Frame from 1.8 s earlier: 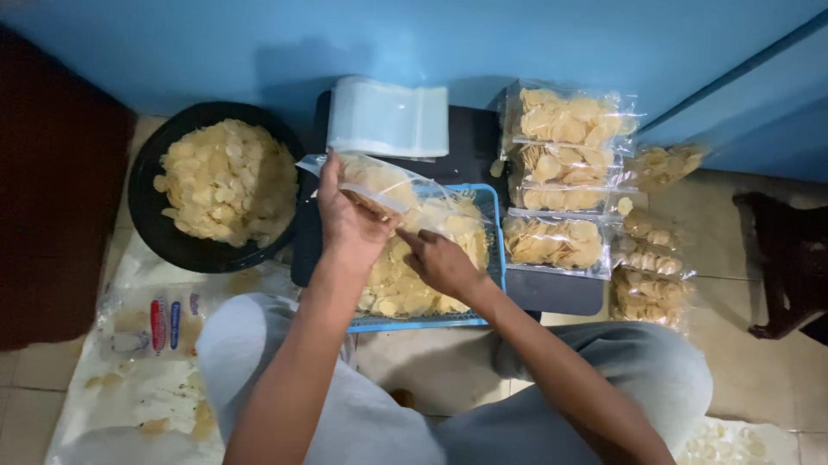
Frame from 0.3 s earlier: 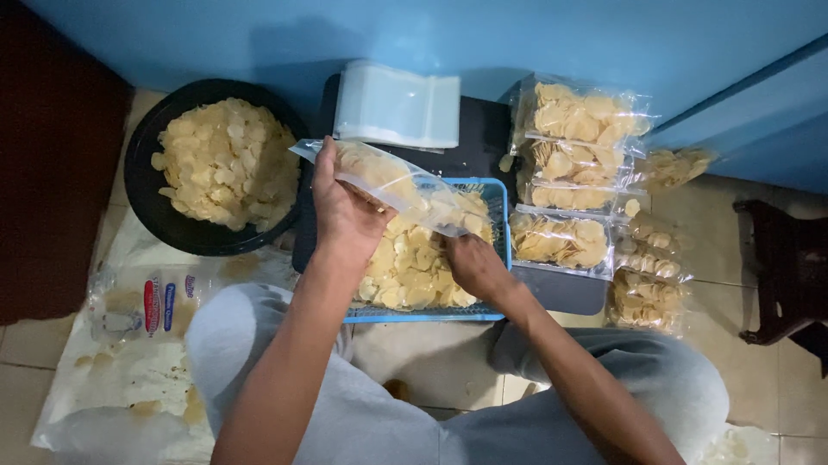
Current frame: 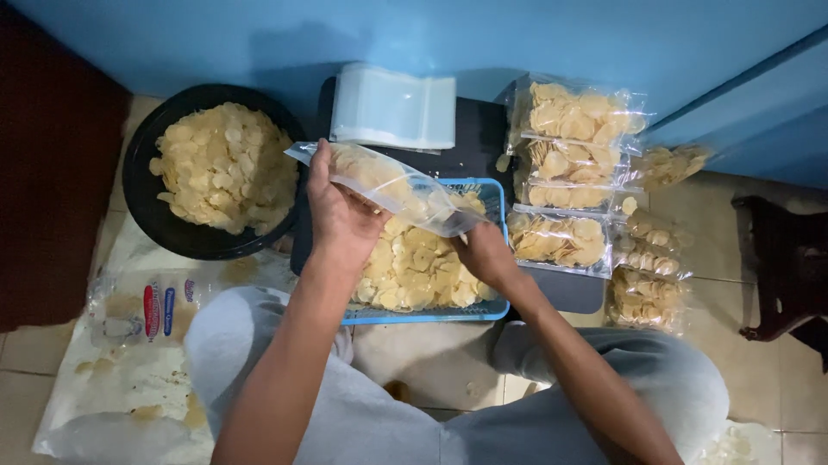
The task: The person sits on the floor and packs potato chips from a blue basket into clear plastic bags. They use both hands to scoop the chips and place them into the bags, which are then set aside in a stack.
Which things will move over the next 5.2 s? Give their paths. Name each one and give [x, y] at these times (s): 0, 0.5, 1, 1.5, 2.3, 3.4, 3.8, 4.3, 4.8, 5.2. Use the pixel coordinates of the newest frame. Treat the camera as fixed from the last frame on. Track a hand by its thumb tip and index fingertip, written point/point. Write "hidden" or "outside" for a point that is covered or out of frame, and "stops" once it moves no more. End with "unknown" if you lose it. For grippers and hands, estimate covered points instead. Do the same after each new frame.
clear plastic bag of chips: [387, 186] [383, 185] [384, 184] [383, 183] [396, 186] [389, 177] [400, 183] [412, 193] [423, 201] [426, 203]
handful of potato chips: hidden hidden hidden hidden hidden [542, 166] [483, 197] [471, 195] [451, 213] hidden
left hand: [320, 132]/[352, 150] [317, 133]/[351, 150] [321, 133]/[351, 151] [322, 132]/[352, 148] [332, 133]/[373, 151] [319, 143]/[356, 162] [339, 156]/[376, 156] [357, 161]/[387, 162] [373, 171]/[389, 173] [372, 160]/[404, 177]
right hand: [446, 233]/[452, 235] [460, 216]/[460, 209] [450, 230]/[456, 228] [426, 252]/[423, 236] [433, 255]/[426, 239] [521, 183]/[537, 160] [476, 204]/[473, 187] [472, 212]/[474, 173] [468, 223]/[470, 211] [507, 215]/[478, 208]

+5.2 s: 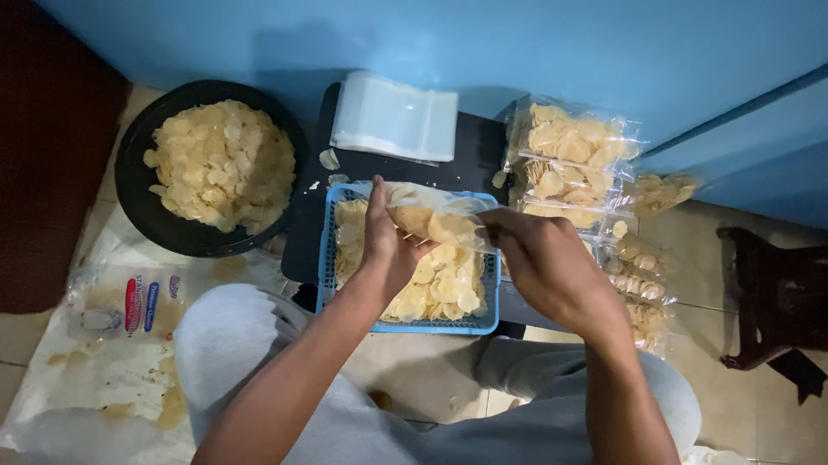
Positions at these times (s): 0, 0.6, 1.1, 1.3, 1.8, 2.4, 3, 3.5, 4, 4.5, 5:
clear plastic bag of chips: [427, 216] [417, 207] [421, 210] [422, 211] [397, 191] [400, 190] [409, 198] [407, 199] [417, 207] [422, 211] [427, 212]
handful of potato chips: hidden hidden hidden hidden hidden [463, 274] [529, 196] [486, 227] [470, 222] hidden hidden
left hand: [376, 170]/[405, 188] [362, 161]/[387, 181] [372, 163]/[396, 189] [371, 162]/[400, 181] [328, 144]/[361, 167] [330, 148]/[371, 176] [344, 167]/[386, 174] [342, 161]/[377, 184] [365, 169]/[378, 196] [379, 179]/[382, 205] [388, 185]/[385, 212]
right hand: [507, 234]/[478, 225] [477, 252]/[479, 239] [445, 260]/[443, 265] [445, 267]/[478, 286] [464, 290]/[452, 282] [459, 286]/[457, 275] [542, 200]/[549, 200] [498, 231]/[493, 221] [495, 220]/[492, 223] [479, 240]/[472, 239] [480, 247]/[461, 222]

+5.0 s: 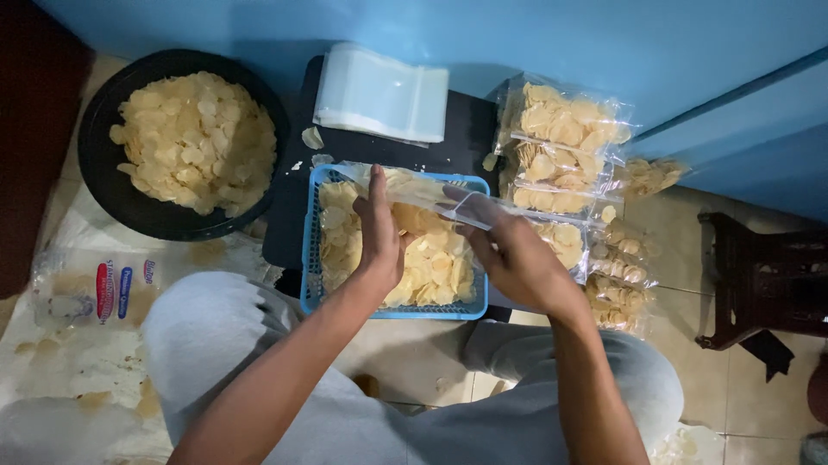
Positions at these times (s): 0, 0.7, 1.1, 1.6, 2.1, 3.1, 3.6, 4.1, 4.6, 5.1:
left hand: [373, 165]/[370, 194] [366, 153]/[377, 179] [358, 159]/[364, 184] [357, 159]/[362, 185] [360, 162]/[363, 187] [358, 160]/[362, 186] [355, 156]/[360, 181] [352, 147]/[360, 177] [349, 144]/[354, 175] [352, 142]/[358, 169]
right hand: [470, 233]/[450, 206] [484, 256]/[466, 243] [472, 254]/[483, 278] [469, 254]/[497, 295] [481, 260]/[466, 268] [466, 247]/[444, 226] [460, 238]/[475, 252] [480, 229]/[492, 239] [488, 231]/[486, 241] [480, 263]/[476, 272]

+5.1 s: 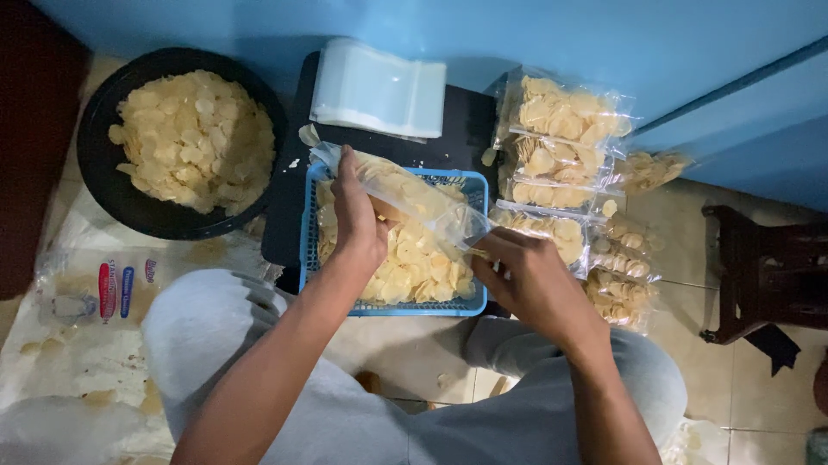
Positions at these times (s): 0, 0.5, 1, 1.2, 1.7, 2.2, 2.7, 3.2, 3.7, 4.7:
clear plastic bag of chips: [404, 195] [405, 211] [403, 210] [403, 213] [406, 214] [406, 216] [405, 212] [419, 219] [422, 215] [431, 200]
left hand: [348, 138]/[355, 165] [341, 154]/[369, 168] [350, 150]/[367, 167] [356, 154]/[376, 169] [347, 160]/[381, 174] [350, 162]/[387, 177] [351, 162]/[380, 178] [373, 169]/[384, 195] [374, 163]/[389, 195] [374, 149]/[406, 181]
right hand: [477, 259]/[474, 268] [451, 283]/[453, 285] [452, 278]/[464, 289] [458, 290]/[470, 300] [466, 292]/[452, 291] [446, 289]/[449, 297] [460, 283]/[444, 273] [471, 290]/[479, 308] [462, 259]/[462, 274] [477, 238]/[487, 256]

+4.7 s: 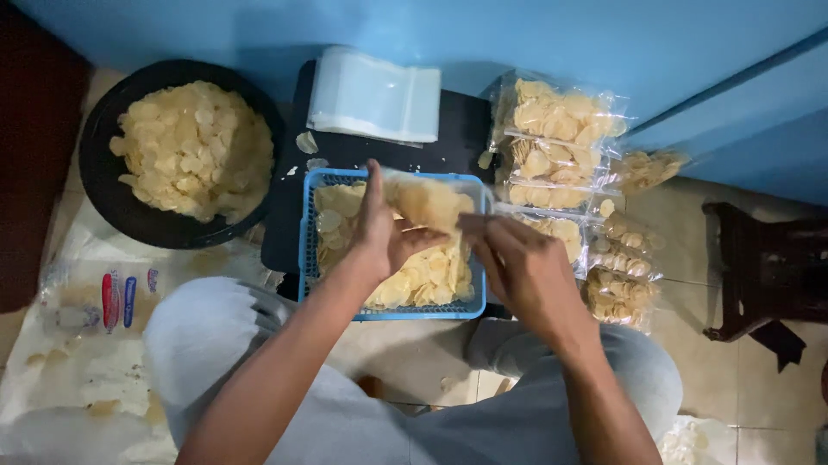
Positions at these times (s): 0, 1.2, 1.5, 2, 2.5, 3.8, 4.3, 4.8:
clear plastic bag of chips: [424, 204] [362, 139] [353, 139] [387, 180] [411, 191] [427, 206] [420, 211] [440, 212]
handful of potato chips: hidden hidden hidden hidden hidden hidden [467, 217] [467, 195]
left hand: [367, 155]/[401, 186] [414, 181]/[309, 81] [409, 189]/[300, 100] [428, 226]/[347, 128] [443, 243]/[376, 137] [428, 254]/[393, 152] [426, 249]/[403, 168] [443, 258]/[412, 166]
right hand: [470, 241]/[481, 259] [391, 301]/[391, 221] [389, 278]/[389, 225] [428, 234]/[427, 211] [470, 236]/[459, 203] [454, 239]/[461, 219] [463, 226]/[465, 212] [478, 208]/[484, 192]

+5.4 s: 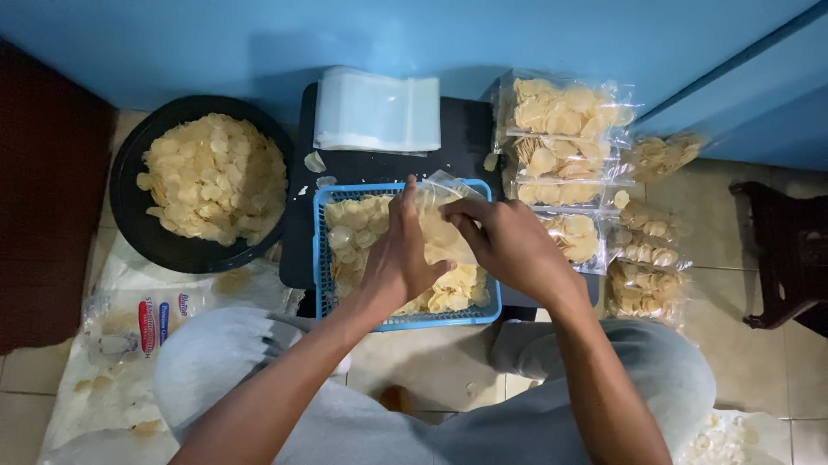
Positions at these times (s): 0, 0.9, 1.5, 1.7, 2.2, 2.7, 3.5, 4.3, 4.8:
clear plastic bag of chips: [442, 222] [422, 205] [429, 203] [431, 205] [434, 208] [434, 215] [442, 221] [446, 213] [442, 222]
handful of potato chips: hidden hidden hidden hidden [498, 182] [451, 208] hidden hidden hidden
left hand: [452, 266]/[412, 175] [433, 245]/[394, 178] [434, 243]/[398, 178] [436, 250]/[394, 171] [437, 250]/[404, 181] [440, 257]/[411, 193] [475, 279]/[418, 189] [461, 260]/[419, 194] [454, 256]/[418, 197]
right hand: [460, 220]/[447, 221] [442, 250]/[444, 249] [451, 248]/[457, 230] [445, 259]/[451, 255] [493, 176]/[512, 169] [457, 218]/[463, 207] [460, 225]/[460, 231] [460, 215]/[465, 204] [462, 224]/[453, 210]

